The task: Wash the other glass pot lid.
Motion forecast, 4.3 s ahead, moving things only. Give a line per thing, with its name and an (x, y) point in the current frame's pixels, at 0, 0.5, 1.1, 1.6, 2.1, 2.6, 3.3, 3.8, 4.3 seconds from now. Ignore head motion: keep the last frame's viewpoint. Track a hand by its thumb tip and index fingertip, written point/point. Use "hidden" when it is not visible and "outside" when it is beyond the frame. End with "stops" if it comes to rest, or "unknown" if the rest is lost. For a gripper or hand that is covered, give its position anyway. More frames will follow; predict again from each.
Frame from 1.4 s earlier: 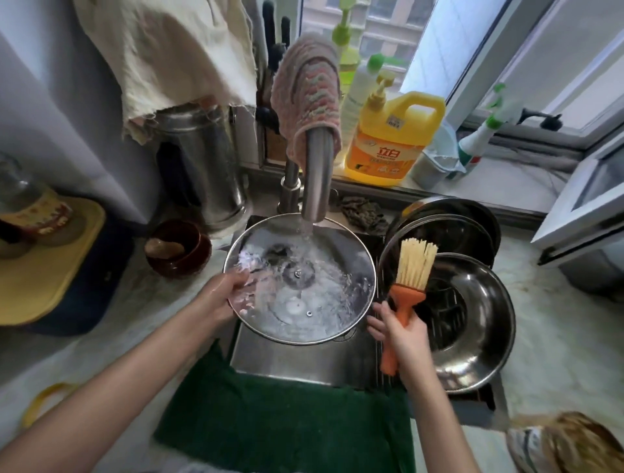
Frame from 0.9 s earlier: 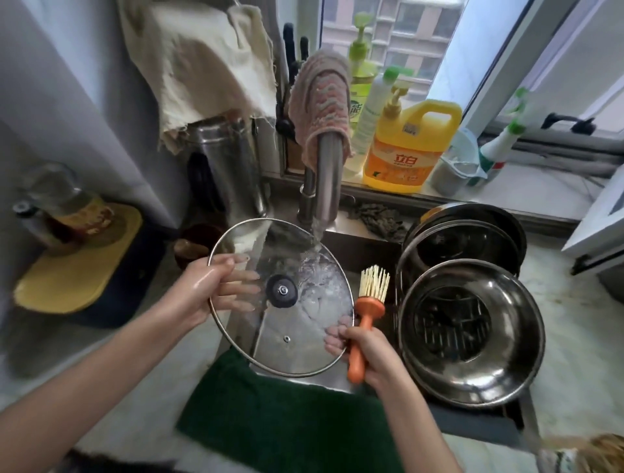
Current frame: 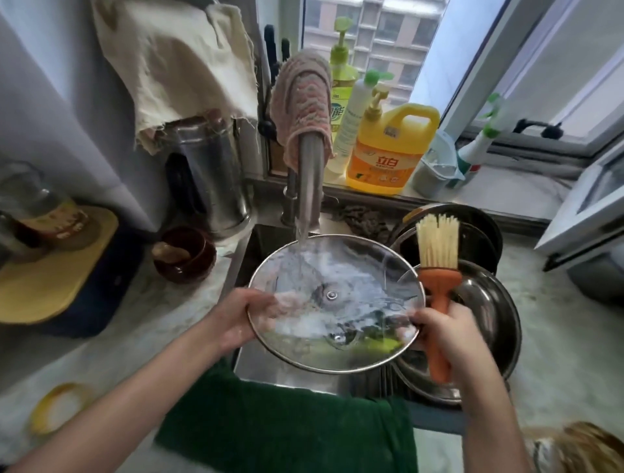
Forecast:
glass pot lid with black knob: (335, 302) (278, 290) (287, 317) (258, 328) (262, 322) (253, 340) (256, 353) (278, 331) (423, 369)
orange-handled dish brush: (439, 285) (375, 297) (369, 270) (345, 310) (344, 191) (326, 227) (329, 324) (503, 268) (580, 348)
left hand: (283, 301)/(292, 282) (227, 301)/(226, 239) (248, 324)/(252, 272) (229, 331)/(225, 279) (232, 327)/(222, 275) (227, 342)/(215, 291) (229, 354)/(232, 294) (228, 362)/(233, 289) (379, 440)/(351, 340)
right hand: (409, 317)/(404, 306) (347, 316)/(348, 307) (374, 301)/(383, 261) (356, 315)/(360, 300) (337, 213)/(335, 209) (331, 250)/(331, 250) (347, 343)/(356, 319) (485, 286)/(492, 287) (545, 351)/(575, 341)

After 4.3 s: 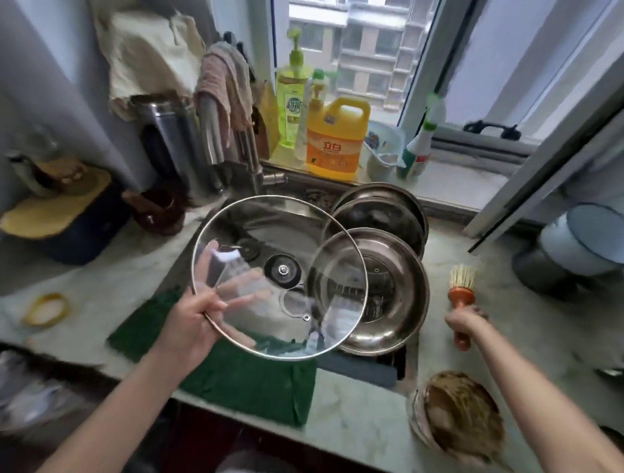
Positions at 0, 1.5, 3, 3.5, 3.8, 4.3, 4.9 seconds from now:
glass pot lid with black knob: (280, 275) (266, 230) (367, 315) (353, 314) (349, 322) (363, 307) (362, 294)
orange-handled dish brush: (461, 300) (482, 302) stops
stainless steel basin: (369, 291) (369, 291) (367, 240) (330, 181) (335, 205) (371, 264) (363, 271)
left hand: (225, 310)/(227, 247) (209, 260)/(230, 230) (325, 211)/(360, 186) (263, 169)/(282, 152) (283, 178)/(302, 159) (337, 229)/(369, 207) (362, 228)/(365, 218)
right hand: (453, 315)/(485, 309) (324, 228)/(327, 217) (395, 307)/(385, 296) (373, 298)/(362, 293) (376, 302)/(366, 302) (377, 287)/(375, 288) (384, 249)/(379, 240)

